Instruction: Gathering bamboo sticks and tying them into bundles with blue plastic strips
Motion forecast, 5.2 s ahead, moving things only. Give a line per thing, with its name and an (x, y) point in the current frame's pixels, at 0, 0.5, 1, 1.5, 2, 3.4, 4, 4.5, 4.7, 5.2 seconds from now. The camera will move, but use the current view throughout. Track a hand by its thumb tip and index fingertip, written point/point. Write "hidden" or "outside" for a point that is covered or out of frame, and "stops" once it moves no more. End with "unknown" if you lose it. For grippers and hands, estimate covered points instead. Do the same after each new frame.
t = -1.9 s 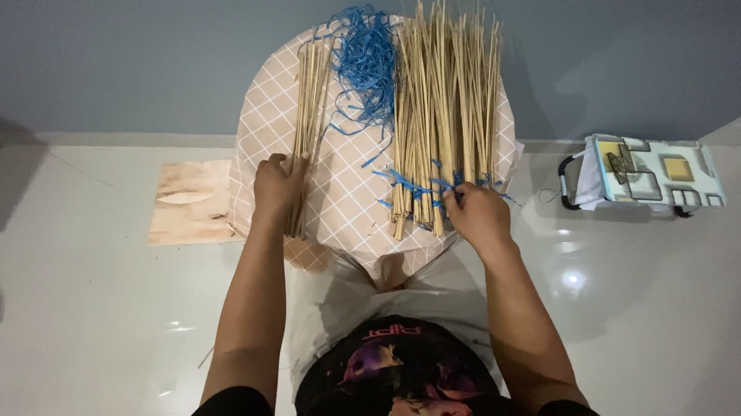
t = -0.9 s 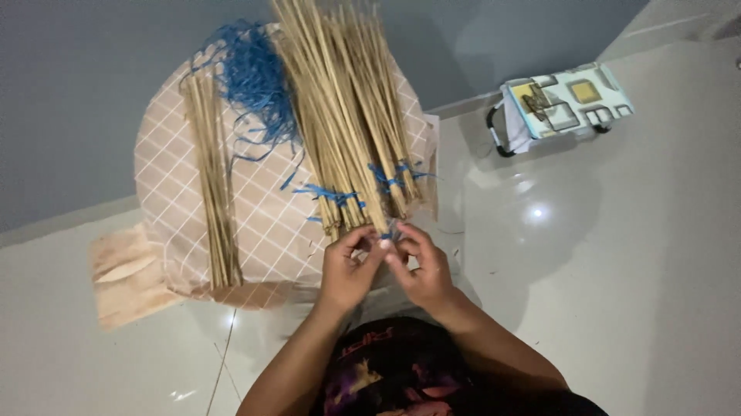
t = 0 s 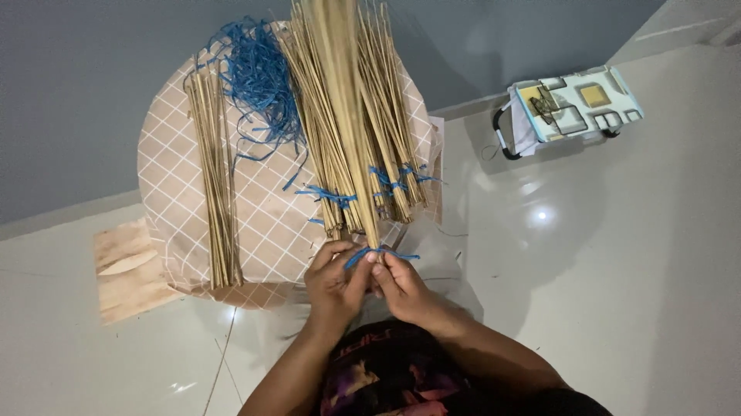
bundle of bamboo sticks: (350, 127) (341, 135) (331, 136) (315, 154) (260, 167) (153, 199) (172, 210) stops
blue plastic strip: (376, 251) (376, 253) (368, 257) (366, 267) (352, 287) (238, 369) (247, 365) (279, 286) hidden hidden
left hand: (374, 258)/(370, 254) (374, 258)/(368, 248) (356, 253)/(366, 255) (353, 268)/(351, 236) (343, 303)/(340, 300) (231, 307)/(238, 340) (241, 306)/(265, 330) (278, 307)/(273, 290) (209, 163)/(248, 173) (259, 117)/(265, 119)
right hand: (375, 262)/(366, 276) (376, 268)/(366, 264) (378, 271)/(363, 283) (372, 282)/(364, 294) (372, 299)/(363, 313) (263, 242)/(255, 248) (271, 258)/(274, 259) (337, 282)/(334, 280) (404, 279)/(402, 273) (414, 279)/(412, 271)

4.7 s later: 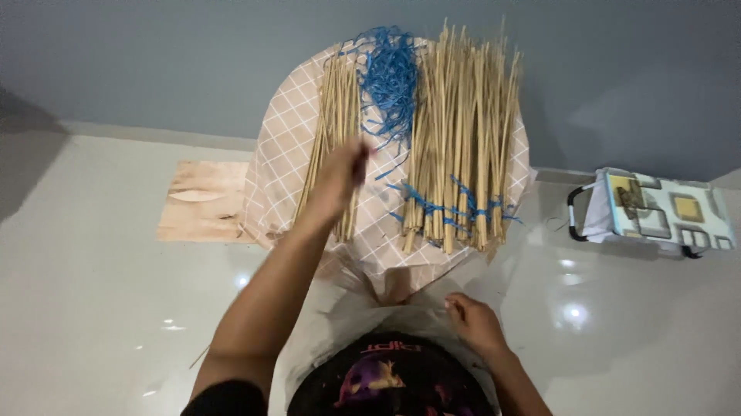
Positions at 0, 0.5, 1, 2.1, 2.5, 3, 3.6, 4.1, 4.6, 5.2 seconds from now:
bundle of bamboo sticks: hidden (418, 141) (422, 144) (421, 144) (410, 164) (404, 172) (364, 114) (496, 115) (478, 138) (437, 153)
blue plastic strip: hidden (408, 190) (410, 193) (412, 194) (399, 225) (366, 247) (263, 256) (437, 213) (427, 222) (442, 245)
left hand: (351, 138)/(374, 158) (385, 114)/(388, 117) (420, 194)/(406, 183) (413, 224)/(400, 186) (412, 246)/(400, 213) (364, 289)/(359, 273) (249, 290)/(237, 276) (422, 248)/(419, 228) (423, 226)/(429, 219) (430, 241)/(425, 238)

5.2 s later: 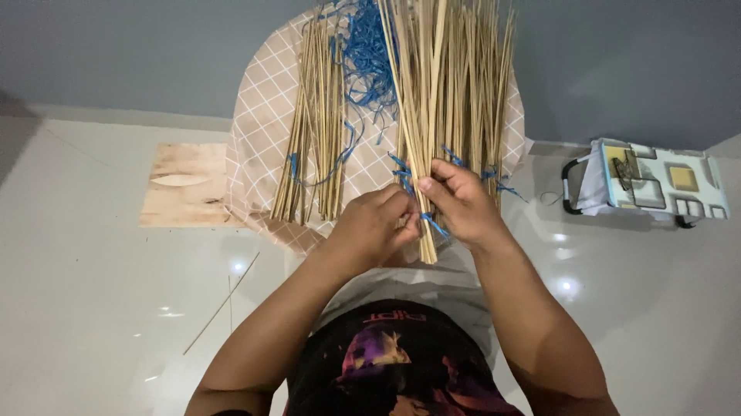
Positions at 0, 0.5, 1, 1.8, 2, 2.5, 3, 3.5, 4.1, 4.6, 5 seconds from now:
bundle of bamboo sticks: (421, 121) (449, 123) (425, 135) (433, 135) (422, 136) (535, 134) (551, 156) (545, 138) (544, 168) (453, 99) (328, 118)
blue plastic strip: (428, 220) (422, 208) (429, 226) (423, 222) (424, 226) (408, 211) (416, 209) (403, 215) (444, 273) (214, 311) (275, 232)
left hand: (415, 214)/(409, 212) (415, 217)/(420, 207) (409, 221)/(413, 219) (408, 220)/(416, 219) (410, 221)/(409, 219) (396, 204)/(397, 208) (414, 221)/(415, 202) (398, 218)/(402, 217) (435, 288)/(435, 284) (209, 286)/(214, 281) (265, 235)/(266, 232)
right hand: (421, 181)/(411, 171) (437, 177)/(427, 156) (427, 196)/(416, 179) (428, 191)/(420, 175) (423, 193)/(414, 179) (460, 179)/(451, 184) (466, 179)/(458, 182) (457, 186)/(446, 192) (513, 177)/(498, 182) (434, 112)/(423, 125) (327, 136)/(325, 144)

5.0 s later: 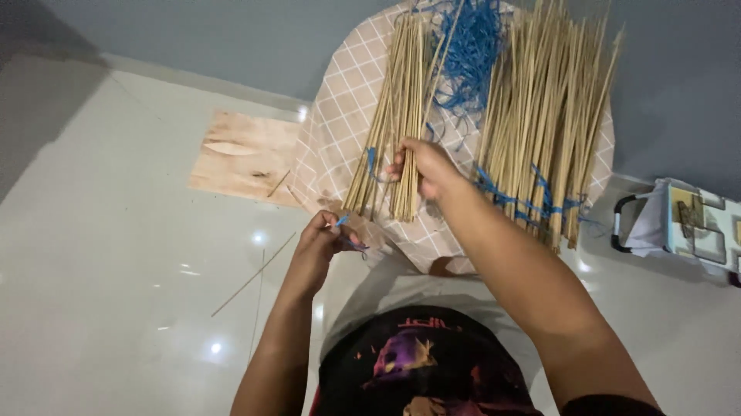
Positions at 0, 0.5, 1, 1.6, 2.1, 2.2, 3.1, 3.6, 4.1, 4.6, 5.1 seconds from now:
blue plastic strip: (372, 159) (372, 159) (372, 159) (414, 165) (511, 88) (522, 41) hidden hidden hidden hidden hidden
blue plastic strip: (345, 226) (338, 209) (355, 214) (324, 226) (323, 236) (325, 233) hidden hidden hidden hidden hidden
bundle of bamboo sticks: hidden hidden hidden hidden hidden hidden hidden (516, 127) (493, 93) (625, 145) (652, 152)
blue plastic strip: hidden hidden hidden hidden hidden hidden hidden (494, 200) (468, 179) (504, 239) (501, 226)
left hand: (335, 228)/(335, 224) (335, 210)/(337, 206) (350, 212)/(350, 209) (319, 229)/(318, 225) (313, 239)/(313, 235) (316, 237)/(316, 233) (445, 33)/(443, 38) (517, 171)/(487, 179) (486, 134)/(481, 148) (514, 221)/(513, 194) (497, 237)/(502, 223)
right hand: (406, 138)/(402, 146) (401, 147)/(414, 137) (472, 191)/(476, 166) (428, 161)/(424, 162) (513, 77)/(508, 72) (525, 40)/(521, 37) (606, 301)/(595, 286) (576, 318)/(565, 306) (571, 314)/(554, 309) (567, 184)/(551, 178) (583, 179)/(570, 175)

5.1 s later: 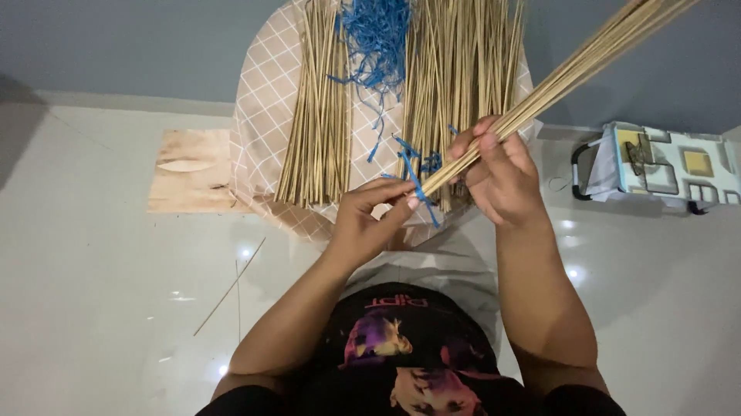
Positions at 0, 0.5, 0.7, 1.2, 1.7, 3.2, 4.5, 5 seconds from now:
bundle of bamboo sticks: (544, 95) (518, 97) (520, 102) (581, 153) (345, 83) (339, 92) (327, 89) (327, 89)
blue plastic strip: (421, 194) (416, 199) (412, 201) (313, 187) (301, 268) (307, 167) hidden hidden
left hand: (420, 206)/(421, 192) (404, 202)/(410, 199) (402, 198)/(400, 200) (293, 185)/(294, 186) (278, 225)/(278, 225) (300, 170)/(303, 169) (404, 91)/(398, 101) (453, 142)/(428, 149)
right hand: (490, 134)/(479, 132) (468, 138)/(458, 137) (483, 138)/(467, 143) (583, 137)/(546, 168) (330, 95)/(337, 114) (315, 121)/(345, 105) (488, 247)/(476, 238) (480, 249)/(467, 242)

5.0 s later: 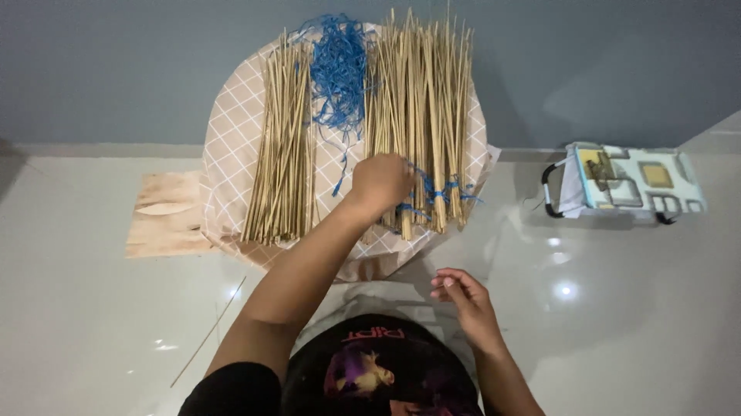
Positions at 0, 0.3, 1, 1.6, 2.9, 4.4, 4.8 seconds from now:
bundle of bamboo sticks: (391, 133) (385, 131) (375, 132) (430, 133) (360, 144) (394, 164) (410, 165)
blue plastic strip: hidden (395, 196) (353, 260) (359, 234) (386, 277) (376, 259) (387, 256)
left hand: (414, 179)/(392, 186) (389, 184)/(377, 205) (362, 235)/(363, 222) (358, 241)/(355, 230) (367, 280)/(367, 274) (376, 264)/(367, 266) (383, 264)/(378, 261)
right hand: (450, 281)/(438, 275) (456, 282)/(444, 276) (387, 225)/(390, 198) (386, 184)/(381, 174) (372, 198)/(358, 196) (390, 186)/(378, 182) (405, 190)/(394, 183)

